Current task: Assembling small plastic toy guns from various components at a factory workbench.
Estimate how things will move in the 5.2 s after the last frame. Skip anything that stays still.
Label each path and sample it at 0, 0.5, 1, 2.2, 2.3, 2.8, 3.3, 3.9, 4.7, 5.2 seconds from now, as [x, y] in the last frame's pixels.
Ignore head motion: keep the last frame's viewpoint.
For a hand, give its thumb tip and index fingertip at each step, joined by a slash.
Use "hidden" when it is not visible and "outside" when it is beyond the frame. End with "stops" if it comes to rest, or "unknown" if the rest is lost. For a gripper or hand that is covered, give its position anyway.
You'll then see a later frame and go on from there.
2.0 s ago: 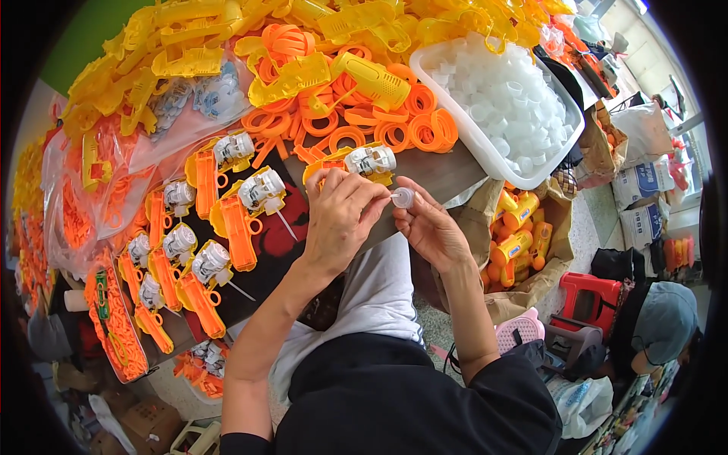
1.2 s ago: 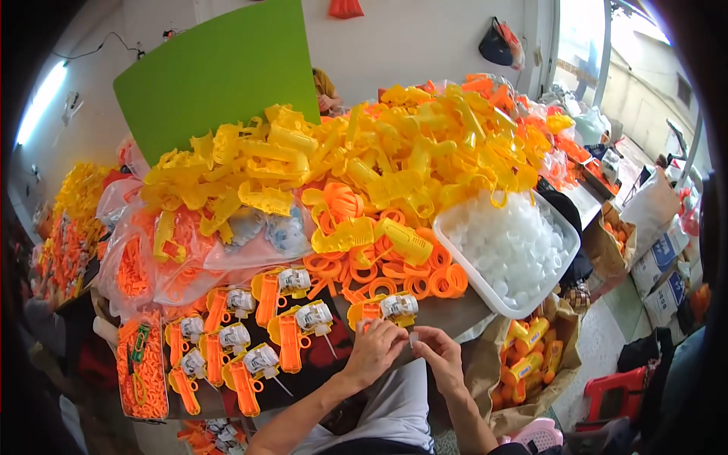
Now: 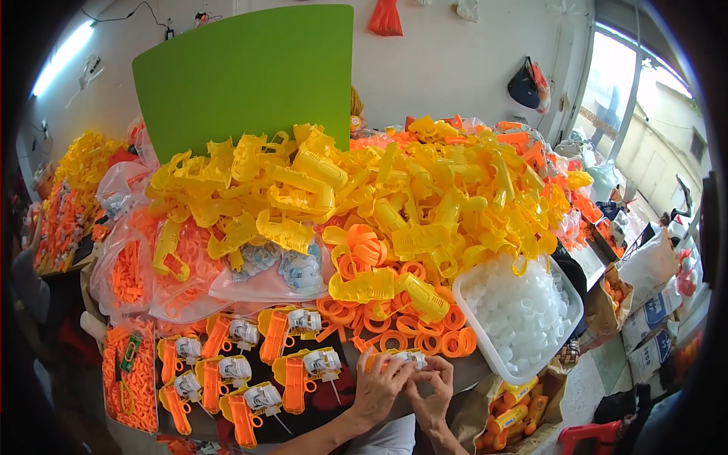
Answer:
orange and yellow toy gun with white mechanism: [394, 362] [394, 362] [388, 370] [379, 355] [378, 354] [376, 362] [378, 362] [375, 367] [382, 362] [386, 354]
left hand: [404, 377]/[410, 363] [397, 391]/[401, 375] [383, 402]/[393, 389] [392, 384]/[408, 373] [391, 384]/[408, 373] [386, 392]/[397, 379] [385, 389]/[389, 379] [384, 393]/[382, 383] [397, 384]/[394, 373] [409, 378]/[405, 374]
right hand: [403, 385]/[411, 379] [427, 387]/[432, 382] [407, 361]/[414, 343] [395, 361]/[397, 343] [395, 360]/[397, 343] [391, 370]/[393, 353] [392, 375]/[398, 354] [389, 378]/[395, 357] [406, 366]/[405, 349] [419, 354]/[422, 339]

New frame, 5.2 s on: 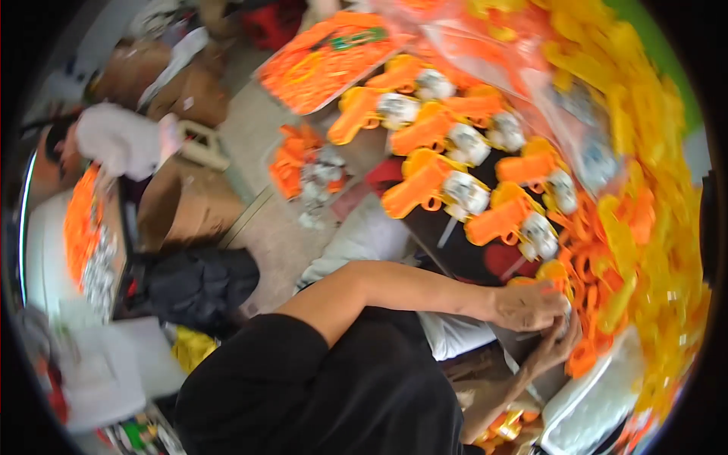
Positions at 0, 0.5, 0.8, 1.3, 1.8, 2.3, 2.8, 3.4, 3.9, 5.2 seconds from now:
orange and yellow toy gun with white mechanism: [554, 284] [557, 286] [551, 295] [559, 292] [555, 292] [554, 290] [545, 289] [559, 304] stops
left hand: [542, 323]/[544, 316] [521, 298]/[540, 290] [517, 304]/[538, 298] [659, 186]/[660, 177] [539, 297]/[550, 293] [531, 303]/[558, 297] [491, 252]/[513, 224] [474, 178]/[489, 160] [516, 186]/[560, 158] [474, 237]/[533, 204]
right hand: [562, 317]/[574, 311] [575, 321]/[583, 311] [572, 329]/[583, 322] unknown

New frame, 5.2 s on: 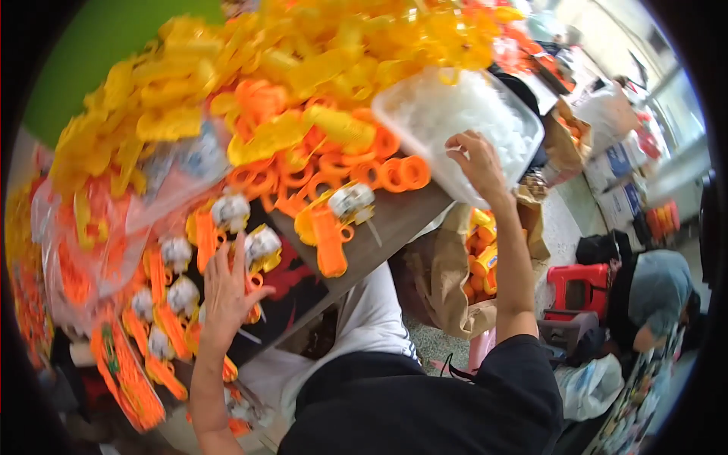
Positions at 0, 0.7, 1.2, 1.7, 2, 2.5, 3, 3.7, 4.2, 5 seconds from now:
small translucent white cap: hidden [295, 268] [289, 264] [287, 269] [286, 281] [277, 276] [263, 281] [276, 254] stops
left hand: [269, 292]/[239, 234] [273, 321]/[271, 306] [274, 275]/[267, 270] [275, 279]/[269, 275] [295, 292]/[282, 273] [282, 278]/[272, 263] [270, 291]/[266, 273] [275, 265]/[272, 251] [275, 272]/[280, 252] [273, 288]/[265, 263]
right hand: [454, 150]/[455, 146] [310, 259]/[298, 257] [301, 255]/[285, 248] [298, 259]/[284, 252] [294, 280]/[290, 264] [298, 287]/[295, 282] [263, 249]/[263, 225] [267, 244]/[260, 224] [267, 245]/[259, 227] [269, 258]/[259, 231]

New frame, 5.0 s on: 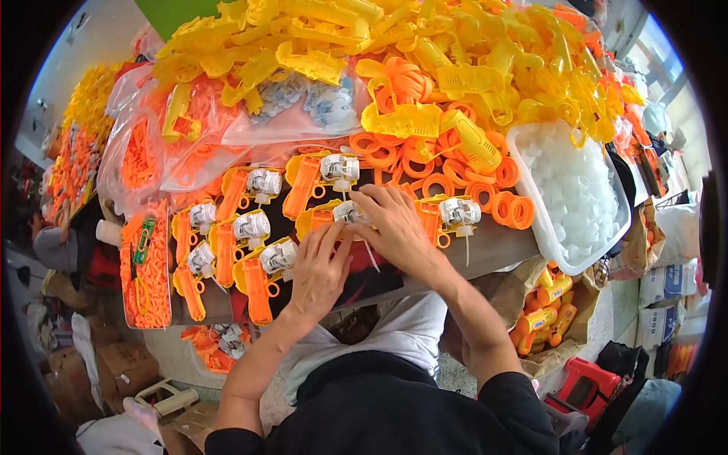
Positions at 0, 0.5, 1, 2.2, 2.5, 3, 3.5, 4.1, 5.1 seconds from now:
yellow toy gun shell half: [402, 121] [402, 121] [402, 121] [402, 121] [402, 121] [402, 121] [402, 121] [395, 110] [437, 217]
left hand: [344, 259]/[349, 232] [339, 263]/[348, 232] [280, 290]/[274, 260] [415, 274]/[426, 241] [409, 275]/[424, 245] [409, 271]/[423, 243] [411, 274]/[425, 244] [418, 270]/[423, 240] [430, 241]/[443, 187]
right hand: [354, 230]/[356, 201] [390, 241]/[396, 208] [395, 243]/[391, 217] [466, 221]/[504, 196] [463, 211]/[496, 184] [474, 211]/[496, 186] [449, 177]/[448, 161] [429, 132]/[433, 123] [479, 187]/[459, 189]

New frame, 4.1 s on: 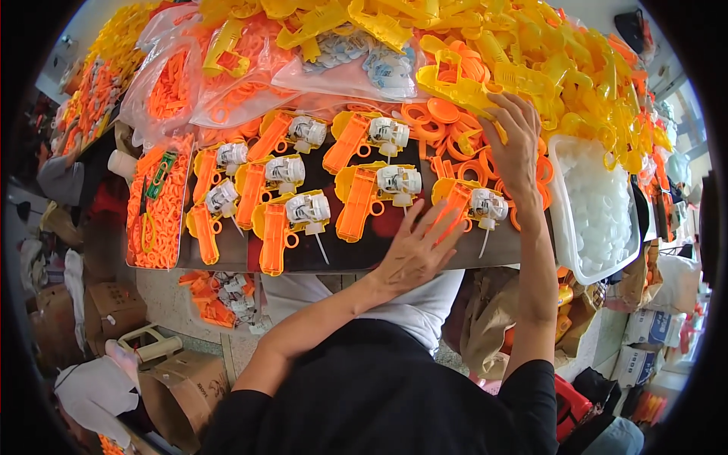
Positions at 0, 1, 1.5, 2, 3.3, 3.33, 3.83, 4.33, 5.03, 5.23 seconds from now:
orange and yellow toy gun with white mechanism: [466, 202] [465, 199] [464, 198] [462, 204] [455, 220] [454, 219] [450, 219] [449, 219] [414, 226] [373, 220]
yellow toy gun shell half: [457, 91] [482, 201] [431, 240] [436, 257] [467, 216] [467, 215] [464, 216] [464, 216] [423, 227] [381, 223]
left hand: [446, 250]/[458, 222] [469, 223]/[495, 174] [425, 258]/[451, 220] [424, 267]/[453, 237] [455, 228]/[482, 198] [454, 229]/[481, 198] [450, 230]/[479, 198] [446, 231]/[475, 200] [398, 243]/[400, 185] [360, 238]/[338, 185]
right hand: [485, 121]/[490, 112] [523, 183]/[502, 180] [481, 209]/[494, 190] [475, 220]/[483, 198] [478, 241]/[496, 195] [478, 241]/[496, 195] [475, 243]/[493, 197] [476, 243]/[492, 198] [442, 245]/[453, 204] [400, 246]/[418, 194]

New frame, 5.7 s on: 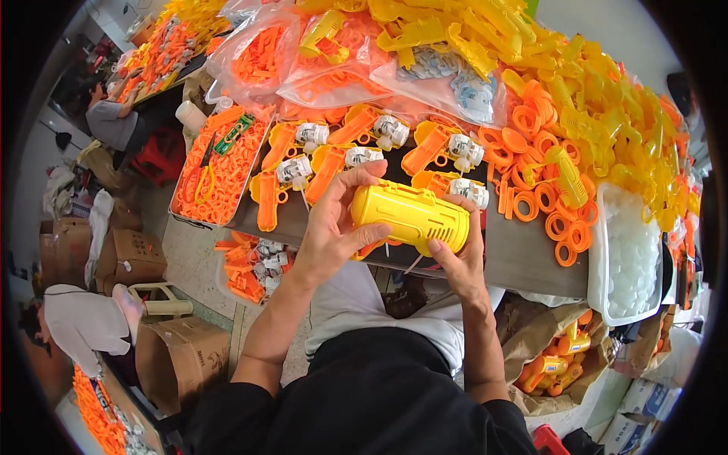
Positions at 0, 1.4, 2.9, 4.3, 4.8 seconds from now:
orange and yellow toy gun with white mechanism: [400, 220] [301, 280] [367, 271] [529, 244] [530, 240]
yellow toy gun shell half: [408, 221] [304, 276] [368, 278] [529, 248] [530, 245]
left hand: [390, 232]/[376, 178] [289, 294]/[282, 260] [372, 300]/[356, 243] [514, 265]/[558, 220] [519, 263]/[557, 213]
right hand: [422, 242]/[447, 197] [332, 284]/[330, 244] [390, 270]/[387, 249] [552, 250]/[549, 250] [551, 250]/[548, 249]

